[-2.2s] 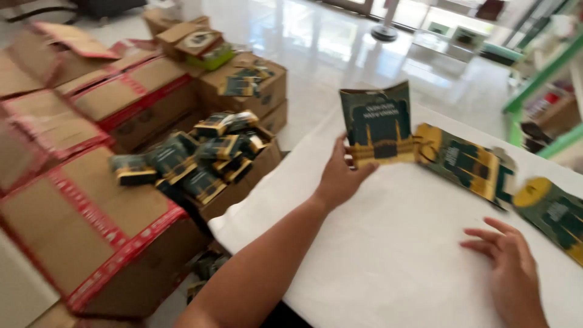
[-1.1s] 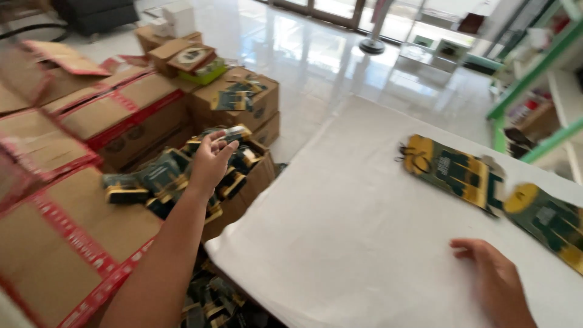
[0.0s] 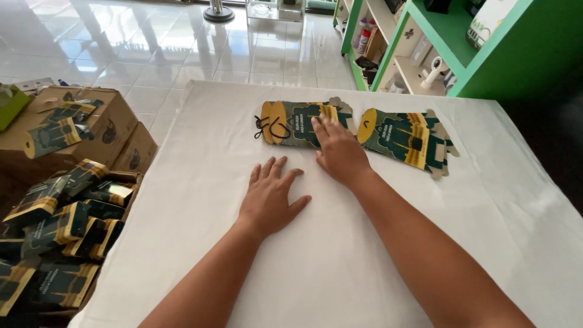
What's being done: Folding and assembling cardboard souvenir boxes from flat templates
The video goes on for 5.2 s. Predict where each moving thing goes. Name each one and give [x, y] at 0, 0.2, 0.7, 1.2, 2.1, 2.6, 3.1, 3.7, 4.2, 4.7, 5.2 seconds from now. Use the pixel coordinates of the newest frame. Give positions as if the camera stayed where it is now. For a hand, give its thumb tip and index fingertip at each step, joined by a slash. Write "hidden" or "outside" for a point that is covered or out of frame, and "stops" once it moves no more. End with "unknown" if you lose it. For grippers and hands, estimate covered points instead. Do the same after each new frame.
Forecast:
green and gold souvenir box with black cord: [305, 124] [305, 121] [348, 72] [310, 171] [316, 161] [318, 160] [322, 163] [319, 174] [318, 170] [326, 175] [322, 180]
left hand: [307, 198]/[301, 173] [307, 197]/[301, 173] [294, 180]/[293, 168] [298, 174]/[297, 162] [292, 170]/[298, 165] [302, 178]/[301, 159] [307, 184]/[303, 161] [325, 210]/[299, 151] [334, 226]/[299, 147] [333, 219]/[305, 157] [328, 209]/[322, 173]
right hand: [320, 151]/[313, 121] [318, 146]/[314, 144] [377, 94]/[378, 90] [339, 176]/[329, 171] [341, 168]/[331, 173] [339, 169]/[331, 166] [345, 173]/[337, 156] [333, 191]/[331, 147] [329, 193]/[335, 145] [344, 184]/[347, 159] [330, 190]/[340, 166]

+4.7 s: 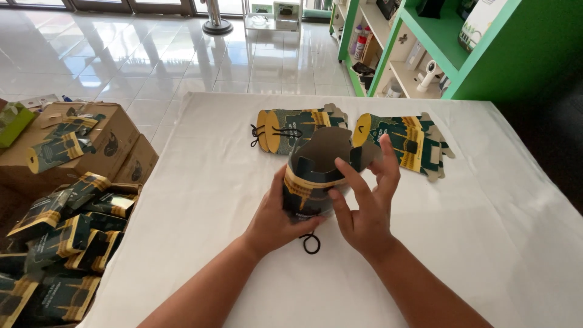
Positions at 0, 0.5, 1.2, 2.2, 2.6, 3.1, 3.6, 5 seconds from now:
left hand: [327, 223]/[297, 162] [318, 213]/[312, 178] [302, 197]/[309, 183] [316, 215]/[318, 187] [313, 212]/[309, 188] [311, 211]/[315, 201] [308, 212]/[312, 200] [318, 210]/[322, 186]
right hand: [334, 188]/[337, 163] [322, 195]/[330, 171] [346, 191]/[345, 181] [321, 214]/[332, 187] [320, 211]/[327, 183] [325, 207]/[316, 199] [330, 208]/[338, 198] [317, 203]/[323, 191]

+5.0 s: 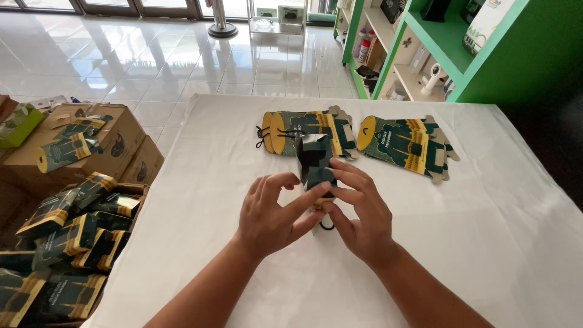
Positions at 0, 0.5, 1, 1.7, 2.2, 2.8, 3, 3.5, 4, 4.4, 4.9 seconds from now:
green and gold souvenir box with black cord: [315, 175] [316, 175] [314, 175] [309, 171] [322, 175] [326, 180] [326, 182] [326, 182] [324, 182] [324, 182] [309, 180]
left hand: [323, 210]/[326, 186] [317, 214]/[310, 197] [317, 213]/[309, 197] [319, 202]/[293, 181] [299, 192]/[296, 173] [312, 204]/[312, 184] [315, 205]/[307, 188] [316, 204]/[304, 198] [314, 203]/[303, 200] [316, 202]/[302, 200] [311, 198]/[312, 179]
right hand: [321, 202]/[328, 190] [323, 205]/[314, 194] [323, 204]/[322, 196] [318, 222]/[306, 197] [350, 180]/[346, 176] [317, 197]/[326, 190] [324, 191]/[330, 193] [327, 189]/[333, 194] [328, 194]/[335, 199] [328, 193]/[334, 198] [327, 196]/[319, 174]

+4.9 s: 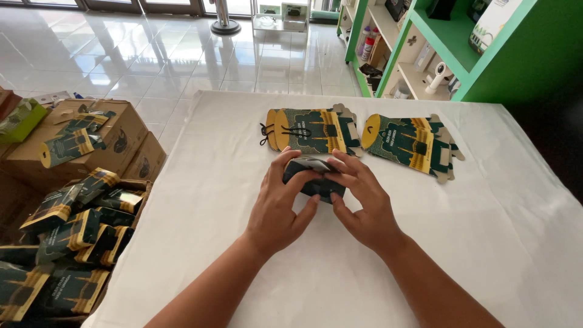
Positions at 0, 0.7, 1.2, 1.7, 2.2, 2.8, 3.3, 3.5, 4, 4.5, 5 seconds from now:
green and gold souvenir box with black cord: [314, 178] [317, 177] [311, 172] [310, 181] [326, 170] [319, 176] [321, 185] [330, 195] [324, 191] stops
left hand: [316, 196]/[318, 176] [321, 199]/[322, 185] [316, 192]/[313, 186] [319, 191]/[316, 186] [324, 194]/[310, 158] [296, 175]/[268, 155] [343, 228]/[324, 185] [343, 241]/[333, 199] [332, 230]/[323, 195] [333, 237]/[323, 204] [331, 227]/[316, 198]
right hand: [332, 194]/[324, 172] [330, 192]/[330, 179] [325, 200]/[328, 169] [325, 200]/[325, 182] [349, 185]/[347, 167] [336, 196]/[383, 150] [348, 209]/[341, 182] [348, 205]/[354, 157] [345, 206]/[350, 167] [334, 215]/[334, 173] [336, 194]/[341, 175]

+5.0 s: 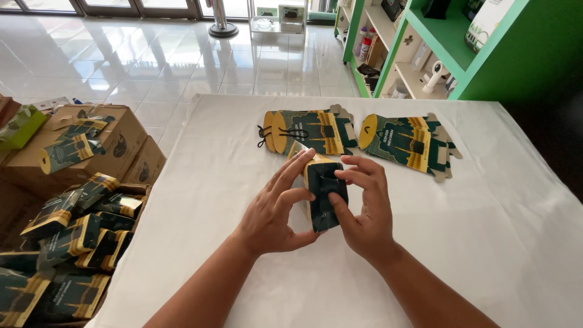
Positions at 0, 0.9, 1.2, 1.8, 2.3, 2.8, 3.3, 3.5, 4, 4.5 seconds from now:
green and gold souvenir box with black cord: [322, 190] [325, 190] [313, 177] [327, 196] [326, 197] [313, 182] [316, 148] [336, 162] [319, 180] [317, 188]
left hand: [329, 227]/[313, 198] [333, 226]/[320, 199] [334, 214]/[300, 177] [329, 220]/[319, 187] [327, 218]/[318, 190] [308, 197]/[294, 166] [312, 184]/[292, 160] [333, 206]/[316, 175] [327, 219]/[301, 158] [332, 219]/[306, 161]
right hand: [333, 194]/[338, 175] [339, 204]/[354, 171] [314, 208]/[347, 162] [338, 209]/[343, 181] [332, 211]/[342, 186] [343, 207]/[367, 164] [362, 173]/[387, 145] [349, 178]/[359, 157] [332, 197]/[337, 157] [347, 194]/[334, 179]

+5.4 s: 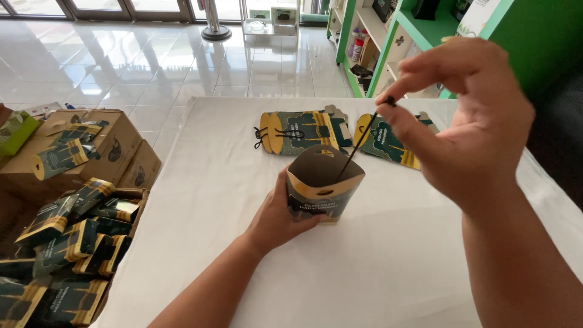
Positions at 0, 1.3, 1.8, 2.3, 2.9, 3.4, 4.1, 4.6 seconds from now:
green and gold souvenir box with black cord: [322, 187] [320, 190] [325, 192] [325, 191] [323, 190] [320, 184] [318, 199] [329, 188]
left hand: [324, 217]/[299, 165] [312, 198]/[308, 168] [307, 198]/[310, 186] [305, 191]/[302, 182] [304, 185]/[282, 162] [332, 218]/[313, 165] [322, 212]/[313, 179] [317, 202]/[316, 176]
right hand: [384, 99]/[414, 71] [342, 199]/[346, 173] [343, 199]/[337, 177] [350, 193]/[349, 177] [343, 200]/[384, 156] [326, 237]/[323, 195] [318, 222]/[322, 186] [342, 191]/[347, 172]

